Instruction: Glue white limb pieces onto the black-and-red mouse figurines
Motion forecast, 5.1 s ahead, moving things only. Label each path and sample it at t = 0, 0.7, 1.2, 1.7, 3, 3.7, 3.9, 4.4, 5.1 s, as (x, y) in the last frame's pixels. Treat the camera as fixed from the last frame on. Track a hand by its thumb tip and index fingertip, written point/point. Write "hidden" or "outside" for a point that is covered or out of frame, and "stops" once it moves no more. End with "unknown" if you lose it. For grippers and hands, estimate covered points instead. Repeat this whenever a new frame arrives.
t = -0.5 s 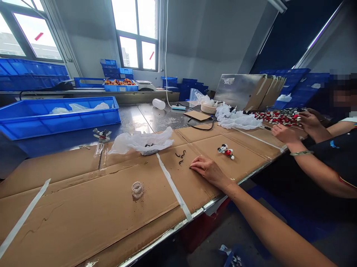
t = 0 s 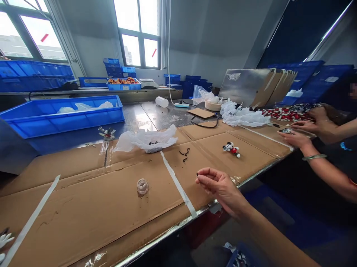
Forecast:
small black curved tail piece: (197, 175) outside outside outside outside outside outside outside outside
right hand: (197, 174)/(197, 176) outside outside outside outside outside outside outside outside

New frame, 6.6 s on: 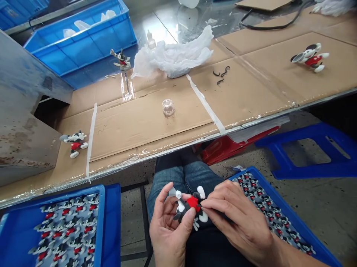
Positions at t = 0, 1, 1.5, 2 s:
right hand: (209, 203)/(204, 208) (219, 207)/(206, 210) (218, 205)/(205, 209) (212, 205)/(202, 208)

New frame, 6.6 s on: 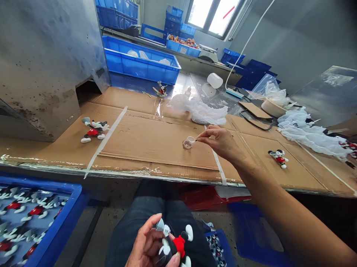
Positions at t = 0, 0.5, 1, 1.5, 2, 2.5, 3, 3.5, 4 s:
black-and-red mouse figurine: hidden (177, 238) (184, 258) (185, 263) (186, 263) (186, 264) (187, 264) (186, 265) (186, 261)
small black curved tail piece: (195, 141) (195, 180) (195, 253) (194, 256) stops
right hand: (196, 136)/(197, 141) (214, 190)/(212, 197) (205, 257)/(197, 263) (205, 259)/(195, 264) (207, 261)/(194, 266) (207, 259)/outside (208, 260)/outside (206, 261)/outside (204, 264)/(193, 255)

